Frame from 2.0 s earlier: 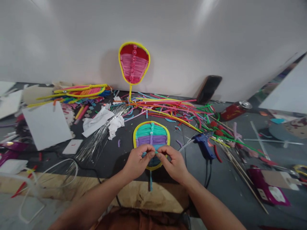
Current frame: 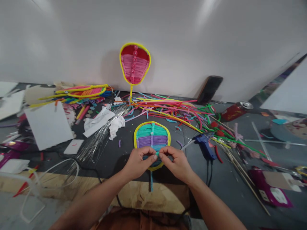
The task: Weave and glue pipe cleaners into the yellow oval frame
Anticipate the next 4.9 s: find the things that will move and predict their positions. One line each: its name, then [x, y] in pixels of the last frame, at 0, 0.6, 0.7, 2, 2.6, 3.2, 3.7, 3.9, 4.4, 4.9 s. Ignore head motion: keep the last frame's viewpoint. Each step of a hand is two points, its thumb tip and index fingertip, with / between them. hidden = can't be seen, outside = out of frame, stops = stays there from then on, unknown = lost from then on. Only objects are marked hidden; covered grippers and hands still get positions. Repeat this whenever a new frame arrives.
blue hot glue gun: [205, 146] [205, 146] [205, 146] [205, 146] [204, 141] [220, 144] [229, 164] [207, 177] [178, 182] [179, 183]
teal pipe cleaner coil: [157, 154] [157, 153] [157, 153] [160, 154] [159, 164] [155, 164] [151, 164] [148, 174] [139, 187] [141, 190]
left hand: [157, 156]/[156, 158] [155, 155]/[155, 159] [155, 156]/[155, 159] [159, 155]/[156, 154] [151, 159]/[152, 159] [140, 167]/[148, 171] [151, 161]/[149, 160] [150, 171]/[147, 169] [144, 185]/[143, 179] [145, 187]/[146, 181]
right hand: [161, 153]/[159, 157] [161, 153]/[159, 156] [160, 153]/[159, 157] [167, 143]/[166, 147] [208, 147]/[208, 140] [219, 148]/[223, 143] [226, 164]/[216, 164] [207, 182]/[194, 185] [180, 194]/[171, 173] [178, 194]/[173, 173]

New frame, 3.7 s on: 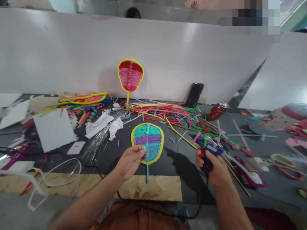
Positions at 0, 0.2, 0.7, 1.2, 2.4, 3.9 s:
blue hot glue gun: [210, 151] [192, 161] [168, 167] [169, 168] [201, 145] [199, 145]
teal pipe cleaner coil: [145, 149] [142, 153] [136, 161] [138, 163] [148, 138] [148, 138]
left hand: [146, 151]/[145, 152] [145, 157]/[143, 158] [140, 166]/[139, 166] [141, 168]/[142, 167] [145, 139]/[146, 142] unknown
right hand: [206, 150]/[200, 152] [190, 163]/[182, 169] [169, 173]/[163, 160] [168, 174]/[164, 160] [202, 145]/[193, 152] [199, 147]/[191, 151]

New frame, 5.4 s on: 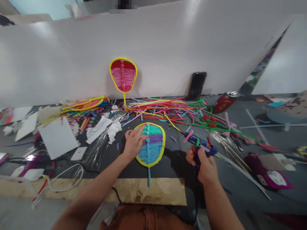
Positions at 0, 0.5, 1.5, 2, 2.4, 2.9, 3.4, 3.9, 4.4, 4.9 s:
yellow oval frame with teal, purple and blue weave: [149, 143] [149, 143] [145, 141] [141, 137] [148, 143] [149, 145] [138, 136] [138, 135] [141, 138] [141, 138]
blue hot glue gun: [200, 144] [199, 145] [224, 146] [189, 145] stops
left hand: [145, 137]/[146, 127] [142, 145]/[150, 135] [130, 143]/[123, 127] [122, 142]/[121, 129] [126, 148]/[126, 133] [127, 146]/[128, 134] [123, 140]/[123, 134] [124, 140]/[124, 133] [124, 139]/[115, 129] [134, 150]/[140, 134]
right hand: [199, 147]/[192, 151] [199, 147]/[191, 150] [211, 147]/[222, 138] [191, 147]/[195, 137] [162, 134]/[163, 121] [150, 127]/[154, 118] [157, 128]/[158, 131] [241, 124]/[247, 142] [216, 137]/[227, 152] [196, 144]/[207, 155]

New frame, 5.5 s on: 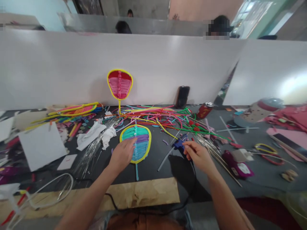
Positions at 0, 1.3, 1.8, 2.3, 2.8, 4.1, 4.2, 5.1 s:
short teal pipe cleaner piece: hidden hidden [174, 121] [152, 144] [160, 136] stops
left hand: [133, 147]/[138, 141] [133, 148]/[133, 149] [140, 160]/[143, 161] [141, 163]/[145, 165] [147, 166]/[146, 169] [145, 166]/[152, 166] [146, 168]/[153, 166] [142, 163]/[148, 161]
right hand: [184, 146]/[182, 145] [174, 114]/[174, 116] [170, 121]/[173, 123] [151, 146]/[149, 142] [155, 150]/[154, 149] [191, 111]/[191, 113] unknown

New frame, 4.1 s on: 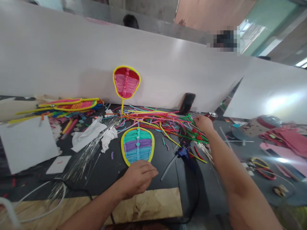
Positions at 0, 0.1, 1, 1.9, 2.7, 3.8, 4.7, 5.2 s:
purple pipe cleaner piece: hidden hidden [166, 125] [161, 154] [160, 155] [157, 159] [155, 154] [157, 159]
left hand: [151, 176]/[158, 175] [151, 177]/[159, 176] [147, 171]/[153, 169] [150, 158]/[151, 163] [157, 150]/[158, 154] [159, 158]/[155, 162] [155, 152]/[152, 155] [156, 155]/[154, 161]

